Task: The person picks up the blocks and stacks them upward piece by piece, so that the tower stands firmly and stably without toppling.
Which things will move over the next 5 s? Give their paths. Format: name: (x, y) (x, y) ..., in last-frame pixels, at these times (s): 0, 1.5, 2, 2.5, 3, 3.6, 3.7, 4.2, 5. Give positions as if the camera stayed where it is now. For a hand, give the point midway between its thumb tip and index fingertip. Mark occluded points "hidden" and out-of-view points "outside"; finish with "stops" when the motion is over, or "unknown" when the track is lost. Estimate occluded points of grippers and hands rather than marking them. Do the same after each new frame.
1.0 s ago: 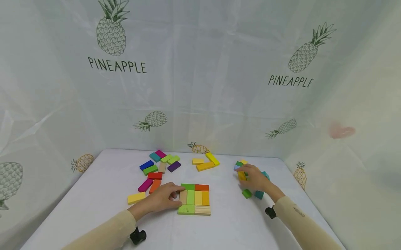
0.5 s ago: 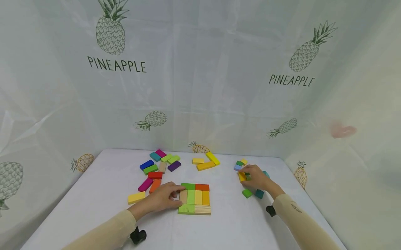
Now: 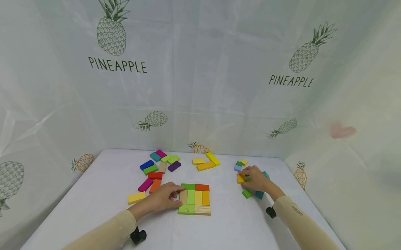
short golden yellow block: (241, 178) (202, 197) stops
short pale yellow block: (198, 161) (198, 161) (198, 161) (198, 161) (198, 161) (200, 161) (199, 162) (192, 167) (188, 171)
left hand: (184, 200) (184, 200) (184, 200) (187, 180) (195, 168) (196, 170) (195, 170) (190, 172) (190, 174)
right hand: (242, 181) (201, 201) stops

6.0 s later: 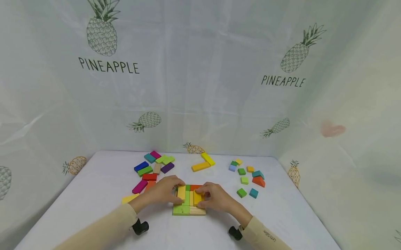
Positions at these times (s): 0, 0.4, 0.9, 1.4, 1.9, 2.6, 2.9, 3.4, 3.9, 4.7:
long golden yellow block: (200, 167) (200, 167) (200, 167) (200, 167) (200, 167) (200, 166) (200, 167) (200, 171) (201, 176) (190, 190)
right hand: (196, 201) (196, 201) (196, 201) (196, 201) (199, 192) (204, 168) (204, 169) (205, 174) (206, 179) (195, 193)

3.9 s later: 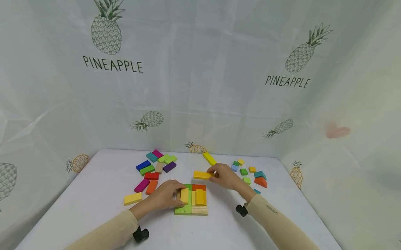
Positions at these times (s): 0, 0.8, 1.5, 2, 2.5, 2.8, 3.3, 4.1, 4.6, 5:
long golden yellow block: (203, 176) (193, 190) stops
right hand: (208, 179) (198, 192) (196, 193) (197, 194) (196, 193) (197, 193) (197, 192) (212, 163) stops

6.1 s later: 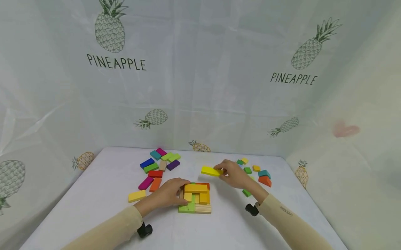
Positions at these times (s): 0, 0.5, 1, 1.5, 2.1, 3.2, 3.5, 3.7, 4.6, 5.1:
long bright yellow block: (211, 172) (203, 189) (198, 195) stops
left hand: (190, 197) (190, 197) (190, 197) (190, 197) (190, 197) (191, 197) (190, 197) (191, 197) (178, 187) (161, 187)
right hand: (217, 175) (210, 191) (203, 198) (202, 200) (200, 197) stops

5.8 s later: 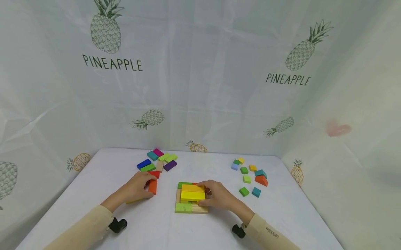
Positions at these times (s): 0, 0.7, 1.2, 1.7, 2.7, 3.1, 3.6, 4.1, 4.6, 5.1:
orange rectangular block: (153, 187) (179, 188) (190, 190) (191, 191) (196, 191) stops
magenta rectangular block: (142, 184) (142, 184) (142, 184) (142, 184) (142, 184) (142, 184) (142, 184) (142, 184) (140, 190) (140, 192)
left hand: (154, 190) (182, 190) (192, 193) (190, 194) (195, 194) (189, 190) (160, 176) (154, 179) stops

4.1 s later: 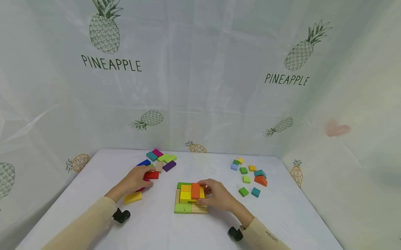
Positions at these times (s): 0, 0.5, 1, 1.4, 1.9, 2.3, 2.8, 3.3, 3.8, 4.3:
red rectangular block: (152, 176) (151, 178) (153, 179) (156, 180) (159, 183) (164, 181) (185, 188) (188, 190) stops
left hand: (153, 179) (154, 181) (153, 183) (158, 184) (159, 187) (166, 185) (188, 191) (191, 194) stops

